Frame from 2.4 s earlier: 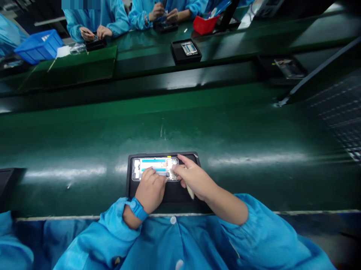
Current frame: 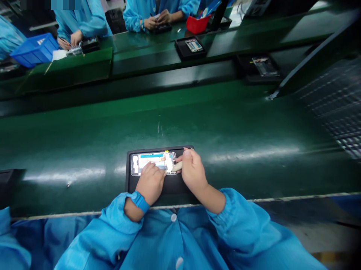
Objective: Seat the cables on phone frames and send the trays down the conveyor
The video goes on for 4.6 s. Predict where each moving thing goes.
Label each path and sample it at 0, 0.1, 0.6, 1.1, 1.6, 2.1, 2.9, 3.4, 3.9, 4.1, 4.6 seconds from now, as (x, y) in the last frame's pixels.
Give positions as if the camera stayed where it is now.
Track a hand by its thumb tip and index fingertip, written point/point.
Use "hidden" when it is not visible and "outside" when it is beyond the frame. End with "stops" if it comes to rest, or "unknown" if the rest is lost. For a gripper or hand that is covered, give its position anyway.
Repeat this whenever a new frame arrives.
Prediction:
cream-handled pressing tool: (178, 167) (179, 167) (177, 170) (175, 169) (174, 168) (175, 171) (179, 165) (178, 166) (171, 156) stops
left hand: (164, 174)/(165, 174) (164, 174)/(165, 175) (163, 174)/(166, 176) (161, 175)/(167, 175) (164, 174)/(166, 175) (165, 174)/(166, 175) (163, 168)/(165, 166) (159, 162)/(160, 163) (161, 162)/(163, 160) stops
right hand: (185, 152)/(180, 151) (186, 153)/(182, 151) (184, 159)/(180, 154) (167, 166)/(162, 165) (180, 158)/(176, 154) (181, 162)/(178, 157) (190, 150)/(185, 149) (186, 150)/(179, 150) (179, 142)/(174, 142) (178, 144)/(174, 142) (174, 147)/(171, 143)

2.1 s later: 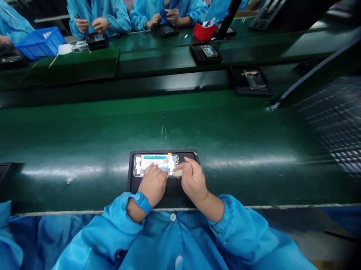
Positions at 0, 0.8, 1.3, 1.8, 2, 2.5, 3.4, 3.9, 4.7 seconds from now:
cream-handled pressing tool: (178, 173) (182, 168) (181, 168) (175, 159) stops
left hand: (167, 176)/(168, 176) (165, 169)/(168, 168) (162, 163)/(162, 165) (164, 164)/(165, 161) stops
right hand: (185, 165)/(182, 159) (194, 153)/(188, 152) (190, 153)/(182, 152) (183, 145)/(178, 144) (182, 146)/(178, 145) (178, 149)/(175, 145) (183, 145)/(179, 144) (181, 147)/(177, 144) (179, 149)/(176, 145)

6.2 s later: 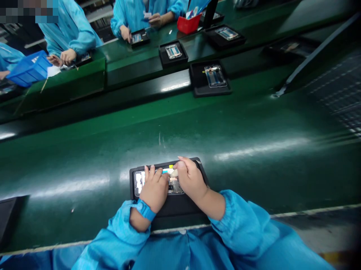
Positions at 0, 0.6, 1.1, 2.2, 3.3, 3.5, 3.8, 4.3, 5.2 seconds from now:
black tray with phone frame: (169, 191) (169, 191) (169, 191) (169, 191) (105, 163) (64, 169) (53, 164) stops
black tray with phone frame: (210, 78) (210, 78) (210, 78) (210, 78) (210, 78) (210, 78) (210, 78) (176, 80) (176, 198)
cream-handled pressing tool: (174, 173) (173, 174) (172, 174) (181, 168) (201, 162) (191, 157) (188, 136) hidden hidden
left hand: (165, 180)/(167, 175) (164, 180)/(167, 175) (164, 180)/(167, 175) (162, 176)/(165, 172) (82, 183)/(90, 188) (63, 189)/(75, 193) (107, 167)/(106, 167) (113, 165)/(109, 165) (143, 187)/(140, 177)
right hand: (179, 164)/(175, 158) (177, 167)/(170, 162) (175, 169)/(168, 164) (191, 152)/(184, 152) (199, 147)/(200, 148) (188, 142)/(191, 143) (186, 119)/(190, 120) (190, 102)/(194, 103) (174, 185)/(172, 162)

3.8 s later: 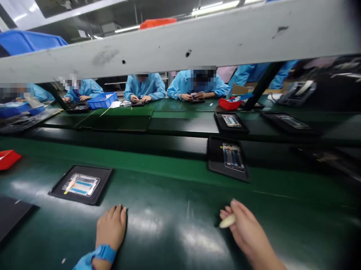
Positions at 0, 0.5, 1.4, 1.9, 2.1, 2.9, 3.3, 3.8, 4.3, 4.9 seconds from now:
black tray with phone frame: (227, 157) (225, 157) outside outside outside outside stops
cream-handled pressing tool: (227, 221) hidden hidden hidden hidden hidden outside outside outside outside
left hand: (122, 209)/(119, 205) (127, 209)/(122, 204) (152, 267)/(151, 245) (151, 263)/(149, 241) (156, 261)/(153, 241) outside outside outside outside outside
right hand: (229, 200)/(231, 200) (232, 176)/(235, 177) outside/(201, 252) (228, 260)/(222, 246) outside outside outside outside outside outside

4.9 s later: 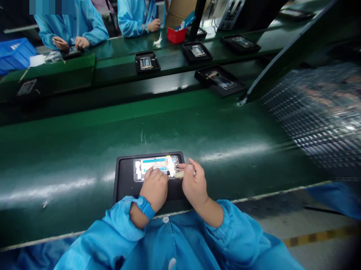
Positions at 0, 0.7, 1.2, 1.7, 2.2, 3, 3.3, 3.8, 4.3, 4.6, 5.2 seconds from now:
cream-handled pressing tool: (180, 174) (178, 176) (177, 171) (180, 173) (181, 172) (179, 166) (178, 161) (176, 161) stops
left hand: (165, 179)/(168, 180) (165, 179)/(168, 180) (165, 179)/(168, 180) (167, 178)/(169, 180) (166, 165)/(167, 158) (164, 165)/(164, 165) stops
right hand: (187, 167)/(187, 160) (184, 170)/(180, 166) (178, 167)/(173, 166) (186, 163)/(185, 160) (189, 161)/(187, 159) (184, 153)/(180, 153) (183, 148)/(180, 148) (181, 152)/(179, 150) (179, 153)/(176, 150) (170, 153)/(165, 152) (175, 153)/(171, 150)

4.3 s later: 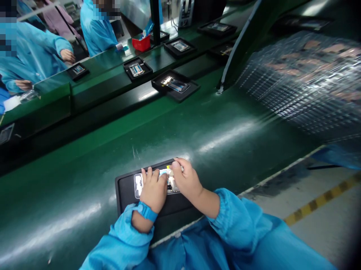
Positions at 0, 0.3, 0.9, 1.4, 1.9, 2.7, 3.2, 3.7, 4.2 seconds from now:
cream-handled pressing tool: (173, 171) (169, 170) (171, 170) (164, 172) (173, 170) (171, 171) (171, 172) stops
right hand: (174, 164)/(170, 160) (165, 167)/(160, 165) (169, 165)/(165, 162) (160, 171)/(158, 171) (175, 158)/(174, 155) (172, 161)/(172, 157) (170, 163)/(167, 162) (169, 164)/(165, 162) (171, 163)/(170, 160)

